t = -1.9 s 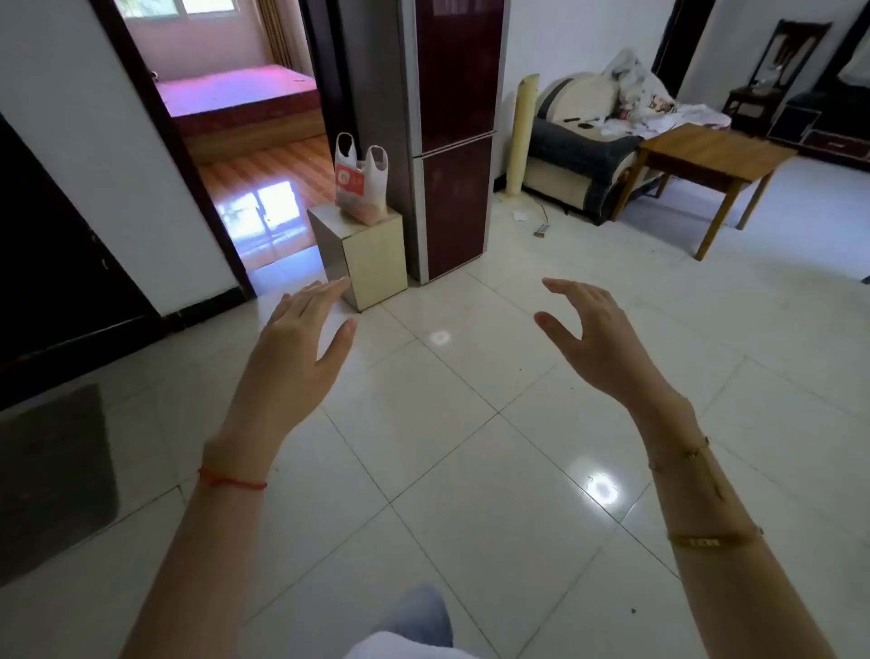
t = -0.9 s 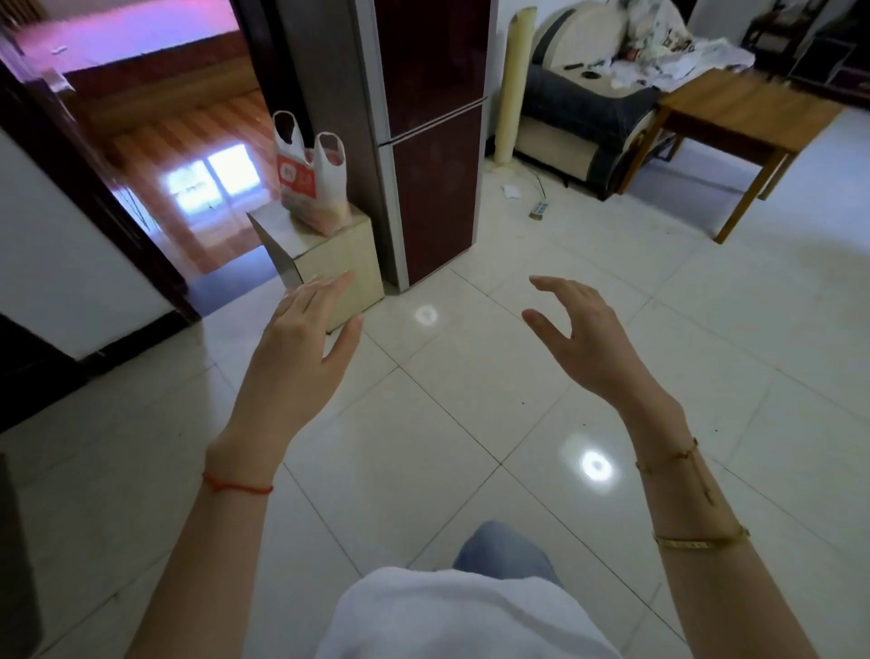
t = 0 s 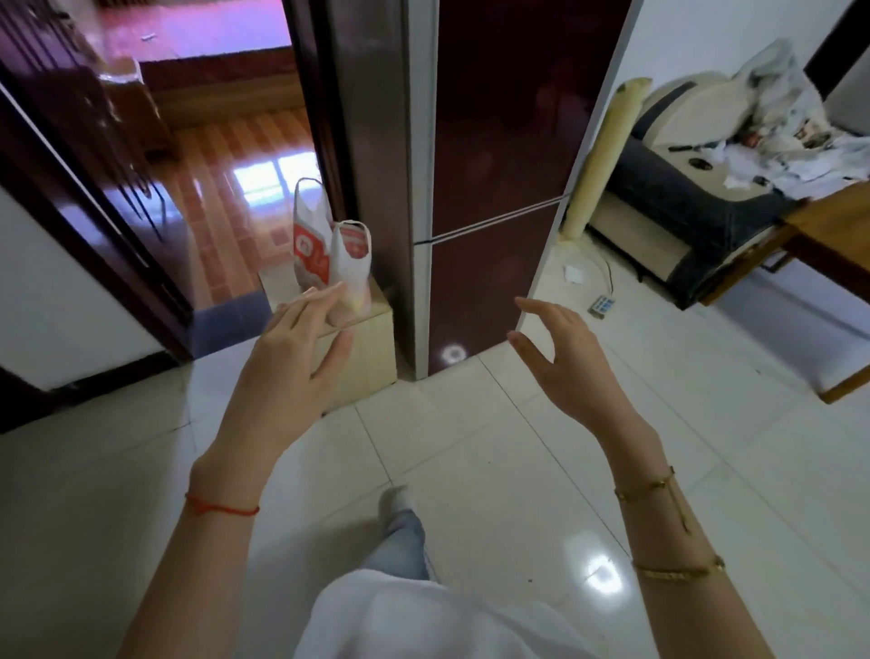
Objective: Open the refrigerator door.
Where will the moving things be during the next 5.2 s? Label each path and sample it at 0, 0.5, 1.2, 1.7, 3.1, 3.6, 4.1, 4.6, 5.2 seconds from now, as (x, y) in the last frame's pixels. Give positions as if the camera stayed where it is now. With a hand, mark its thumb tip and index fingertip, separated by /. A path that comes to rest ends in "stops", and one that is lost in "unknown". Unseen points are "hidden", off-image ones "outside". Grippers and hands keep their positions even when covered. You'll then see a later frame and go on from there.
maroon upper refrigerator door: (517, 102) (517, 102) (517, 102) (517, 102) (564, 29) (624, 67) (670, 76) (706, 53) (742, 33)
left hand: (349, 333)/(342, 289) (359, 189)/(351, 173) (388, 162)/(379, 150) (404, 113)/(390, 91) (471, 112)/(473, 111) (537, 100)/(525, 60) (597, 119)/(606, 80) (692, 124)/(704, 88) (802, 120)/(823, 81)
right hand: (509, 333)/(516, 300) (459, 204)/(467, 186) (462, 174)/(466, 160) (442, 56)/(446, 26) (477, 59)/(492, 6) (575, 83)/(600, 15) (699, 104)/(747, 47) (817, 112)/outside outside

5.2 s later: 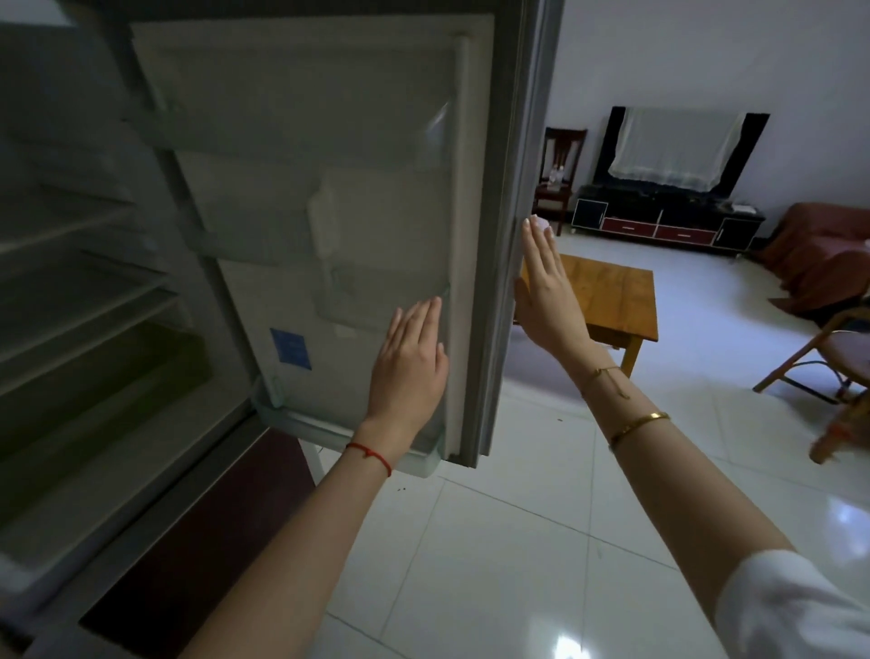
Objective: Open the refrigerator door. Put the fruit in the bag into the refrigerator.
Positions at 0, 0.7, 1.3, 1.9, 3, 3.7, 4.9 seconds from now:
maroon upper refrigerator door: (347, 231) (337, 209) (298, 209) (290, 227) (318, 344) stops
left hand: (436, 340)/(431, 294) (466, 269)/(465, 246) (472, 237)/(462, 217) (474, 230)/(461, 208) (487, 405)/(448, 400) outside outside
right hand: (527, 276)/(535, 224) (512, 210)/(517, 175) (488, 181)/(487, 156) (483, 178)/(481, 152) (496, 320)/(470, 301) (356, 479)/(313, 461) outside

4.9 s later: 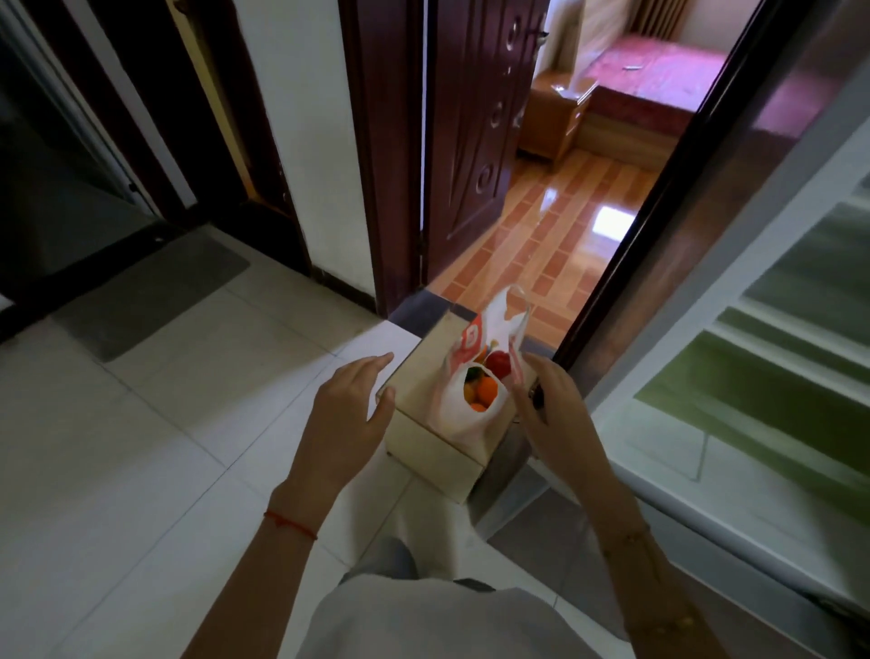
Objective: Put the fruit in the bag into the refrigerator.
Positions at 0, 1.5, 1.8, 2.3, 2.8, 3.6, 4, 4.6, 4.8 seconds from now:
white plastic bag with red print: (478, 380) (479, 363) (473, 364) (446, 392) (432, 447) (616, 563) (768, 543) (757, 499) (737, 504)
green bell pepper: (473, 374) hidden hidden (444, 371) (431, 429) (621, 569) (793, 564) (780, 497) (769, 491)
red bell pepper: (498, 363) (498, 363) (492, 373) (468, 418) (452, 477) (622, 625) (787, 613) (794, 571) (788, 573)
yellow-brown potato: hidden hidden (449, 368) (419, 391) (408, 429) (568, 531) (705, 521) (702, 477) (696, 473)
orange: (487, 390) (487, 390) (472, 392) (437, 427) (417, 471) (566, 585) (712, 575) (711, 534) (700, 532)
left hand: (392, 386)/(391, 356) (467, 343)/(467, 349) (445, 320)/(446, 320) (411, 310)/(415, 305) (395, 358)/(409, 345) (632, 475)/(678, 479) (827, 427)/outside (766, 403)/(824, 410) (741, 419)/(787, 420)
right hand: (511, 383)/(515, 360) (509, 297)/(512, 304) (508, 296)/(507, 304) (505, 324)/(504, 327) (510, 405)/(508, 401) outside outside outside outside

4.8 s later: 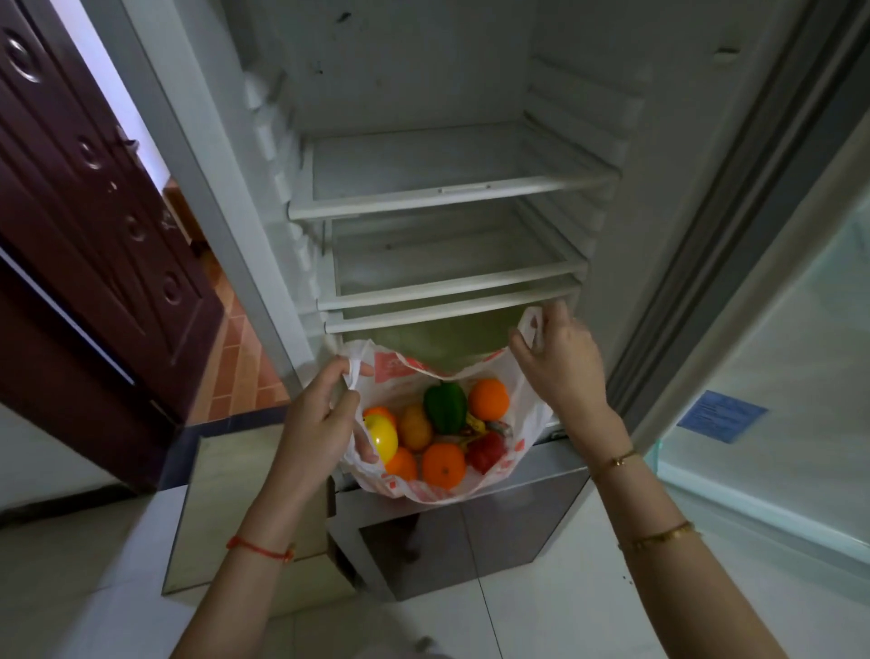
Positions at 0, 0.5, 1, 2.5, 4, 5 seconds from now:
white plastic bag with red print: (442, 428) (441, 424) (450, 414) (470, 414) (475, 428) (464, 422)
green bell pepper: (444, 406) (440, 403) (440, 403) (423, 270) (361, 244) (361, 244)
red bell pepper: (485, 450) (489, 451) (489, 451) (489, 451) (487, 466) (446, 364)
left hand: (351, 392)/(376, 371) (363, 394)/(385, 374) (371, 394)/(390, 368) (382, 369)/(403, 346) (405, 399)/(424, 377) (372, 381)/(386, 358)
right hand: (516, 328)/(539, 325) (433, 410)/(451, 422) (480, 394)/(455, 347) (416, 289)/(432, 250) (483, 450)/(485, 428) (447, 374)/(433, 349)

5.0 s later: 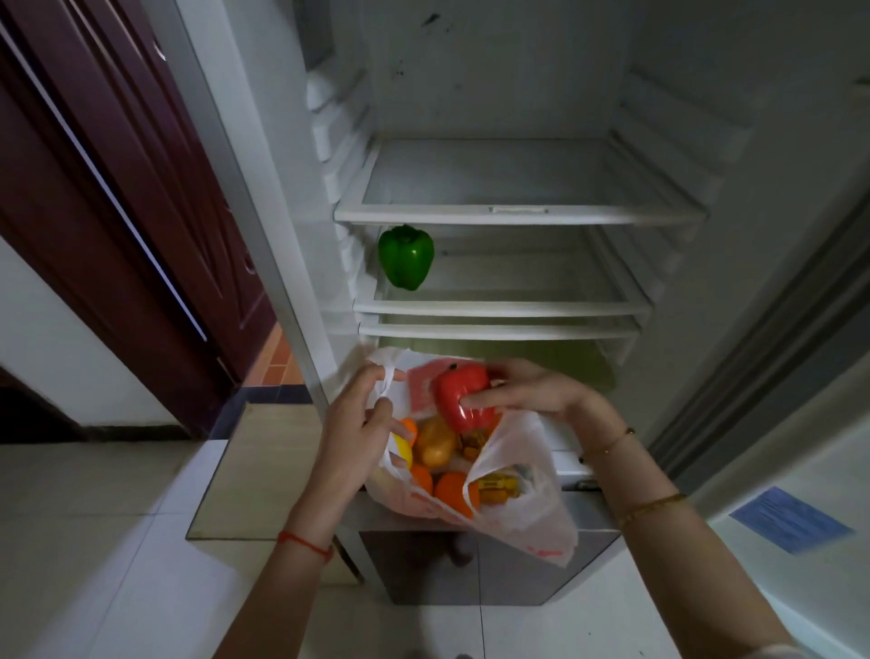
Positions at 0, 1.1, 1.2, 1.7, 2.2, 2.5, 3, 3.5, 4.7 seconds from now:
white plastic bag with red print: (469, 462) (466, 445) (470, 447) (456, 445) (450, 441) (465, 448) (470, 443) (468, 443) (458, 447)
red bell pepper: (464, 395) (455, 257) stops
yellow-brown potato: (435, 442) (435, 442) (435, 442) (435, 442) (429, 436) (442, 395) (516, 257) (508, 260) (509, 261)
orange: (455, 493) (455, 493) (455, 493) (455, 493) (455, 493) (455, 493) (455, 493) (455, 493) (447, 463)
left hand: (382, 398)/(402, 377) (381, 386)/(403, 363) (379, 389)/(404, 366) (378, 397)/(403, 375) (378, 389)/(400, 367) (389, 378)/(417, 356) (404, 372)/(420, 349) (392, 377)/(413, 355) (380, 400)/(403, 381)
right hand: (463, 405)/(457, 374) (476, 285)/(491, 272) (469, 320)/(465, 330) (424, 453)/(414, 410) (423, 464)/(420, 402) (444, 422)/(450, 377) (493, 264)/(538, 257) (510, 259)/(547, 258) (438, 476)/(437, 424)

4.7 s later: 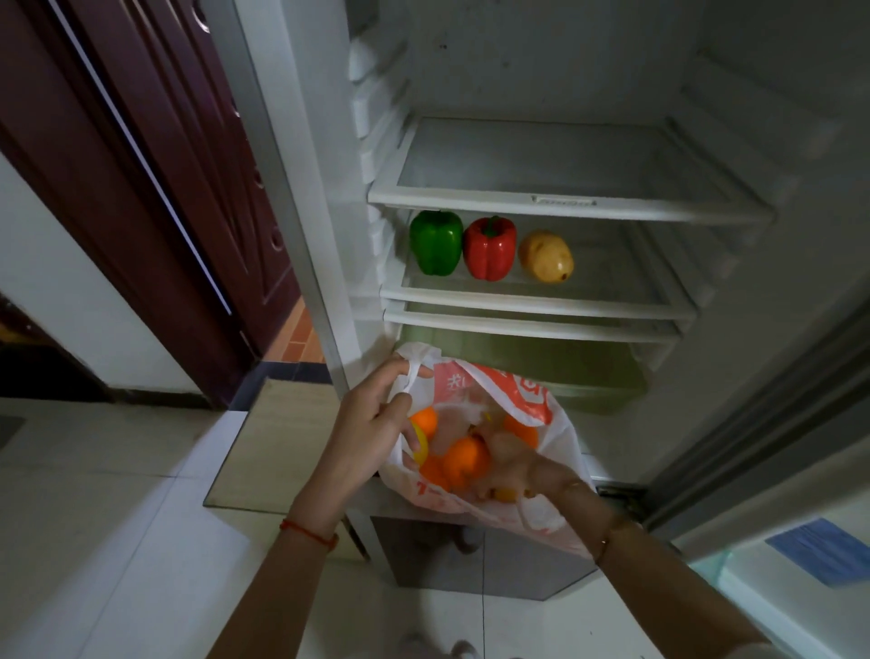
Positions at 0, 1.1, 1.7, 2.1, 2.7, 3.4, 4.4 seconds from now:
white plastic bag with red print: (483, 448) (484, 429) (476, 431) (479, 437) (486, 446) (491, 434) (481, 438)
orange: (466, 459) (433, 138) stops
yellow apple: (419, 444) (419, 444) (419, 444) (409, 428) (469, 323) (514, 136) (512, 144)
left hand: (404, 393)/(429, 375) (403, 357)/(433, 336) (395, 365)/(426, 344) (382, 379)/(415, 354) (399, 355)/(420, 329) (414, 345)/(445, 325) (400, 390)/(428, 368)
right hand: (456, 472)/(457, 418) (426, 118)/(456, 126) (458, 415)/(444, 402) (402, 439)/(399, 410) (469, 356)/(478, 298) (494, 161)/(541, 113) (430, 484)/(433, 442)

